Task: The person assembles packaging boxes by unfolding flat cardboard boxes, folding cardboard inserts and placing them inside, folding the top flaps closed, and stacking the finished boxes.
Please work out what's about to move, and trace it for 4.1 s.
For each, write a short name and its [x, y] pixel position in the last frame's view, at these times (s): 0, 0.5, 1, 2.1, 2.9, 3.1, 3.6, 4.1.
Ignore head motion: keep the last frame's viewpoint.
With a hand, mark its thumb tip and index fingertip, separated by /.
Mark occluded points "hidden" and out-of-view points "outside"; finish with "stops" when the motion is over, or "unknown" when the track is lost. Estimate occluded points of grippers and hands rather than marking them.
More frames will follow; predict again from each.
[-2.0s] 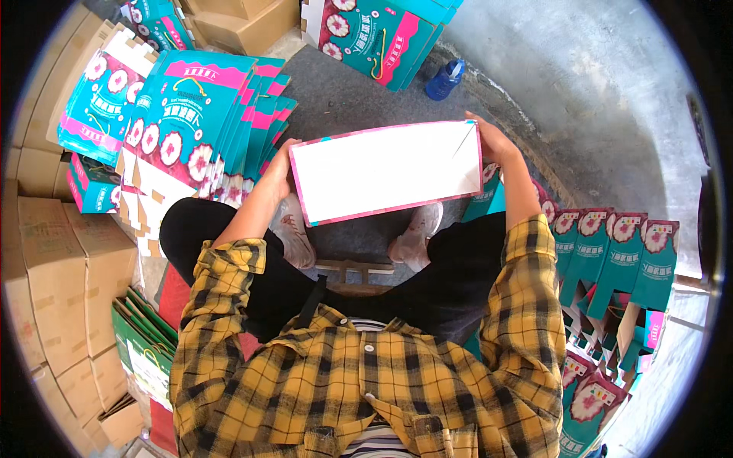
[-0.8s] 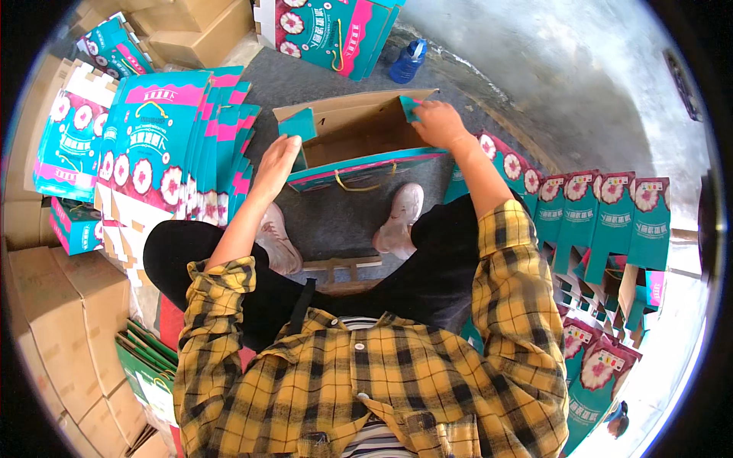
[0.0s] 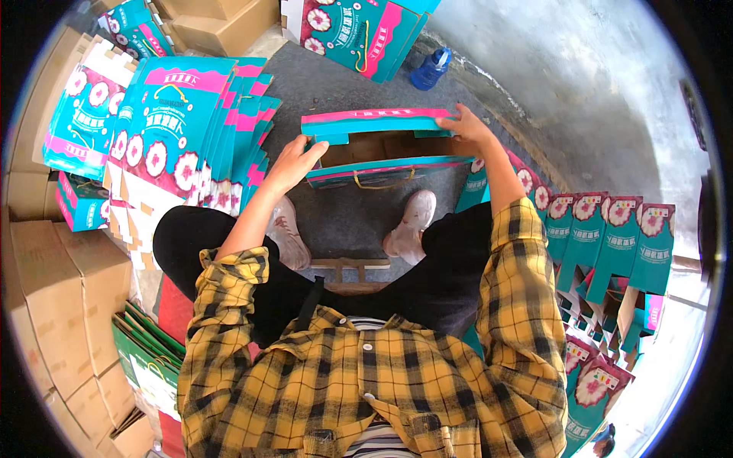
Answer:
teal and pink cardboard gift box: [384, 147] [375, 147] [382, 148] [384, 140] [535, 179] [534, 199] [532, 204] [543, 195]
left hand: [329, 141]/[318, 143] [316, 133]/[309, 127] [331, 160]/[312, 132] [303, 128]/[299, 140] [470, 179]/[476, 152] [479, 200]/[484, 178] [484, 217]/[487, 199] [444, 175]/[444, 168]
right hand: [436, 111]/[454, 104] [424, 141]/[417, 103] [433, 119]/[435, 92] [431, 134]/[442, 135] [538, 244]/[552, 240] [535, 258]/[543, 256] [535, 256]/[536, 260] [535, 266]/[541, 271]

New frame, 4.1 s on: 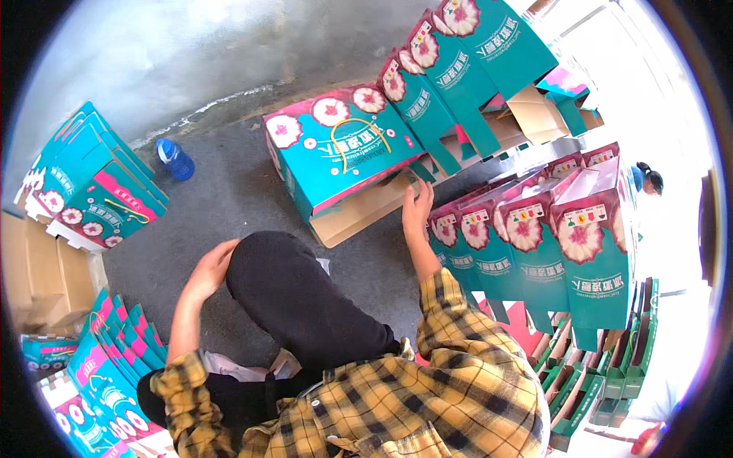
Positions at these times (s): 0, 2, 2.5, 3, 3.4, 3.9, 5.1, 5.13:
teal and pink cardboard gift box: [103, 389] [103, 389] [103, 389] [103, 389] [124, 415] [118, 431] [183, 323] [182, 323]

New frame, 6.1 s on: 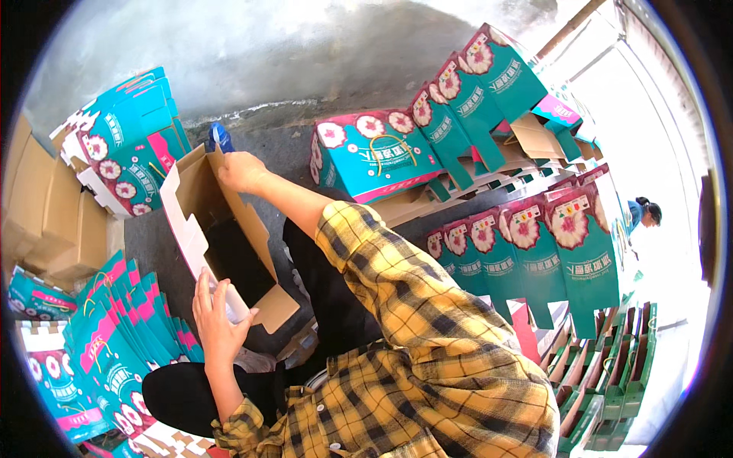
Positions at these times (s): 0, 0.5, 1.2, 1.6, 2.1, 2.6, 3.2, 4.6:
teal and pink cardboard gift box: [223, 238] [220, 238] [231, 240] [242, 233] [240, 231] [227, 234] [194, 258] [189, 255]
left hand: [249, 310]/[223, 280] [248, 308]/[222, 278] [256, 307]/[227, 278] [265, 306]/[235, 272] [256, 298]/[235, 271] [256, 282]/[239, 268] [217, 319]/[211, 313] [216, 291]/[194, 282]
right hand: [220, 168]/[229, 167] [214, 164]/[216, 150] [213, 156]/[218, 143] [215, 131]/[221, 132] [207, 159]/[217, 152] [223, 185]/[225, 157] [222, 176]/[241, 177] [228, 238]/[205, 224]

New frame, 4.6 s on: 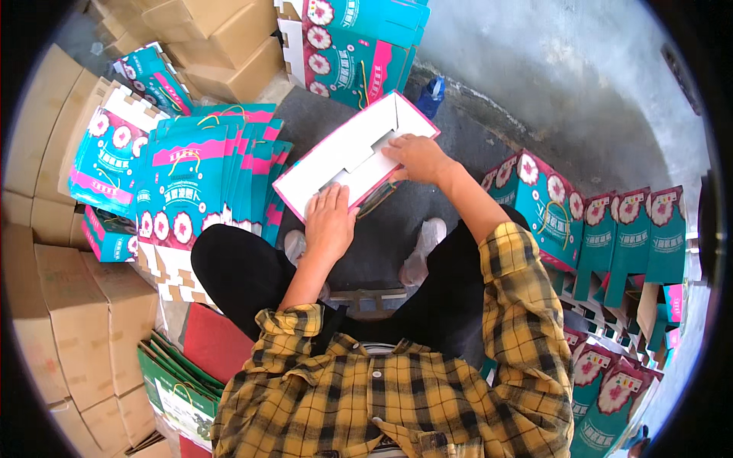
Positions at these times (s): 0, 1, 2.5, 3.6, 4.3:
teal and pink cardboard gift box: [356, 160] [378, 202] [391, 192] [376, 183] [376, 184]
left hand: [355, 207]/[343, 184] [290, 198]/[301, 195] [338, 196]/[321, 184] [324, 186]/[314, 181] [315, 186]/[314, 188]
right hand: [399, 177]/[388, 149] [440, 114]/[425, 135] [452, 146]/[449, 157] [432, 172]/[434, 173] [427, 126]/[443, 134]

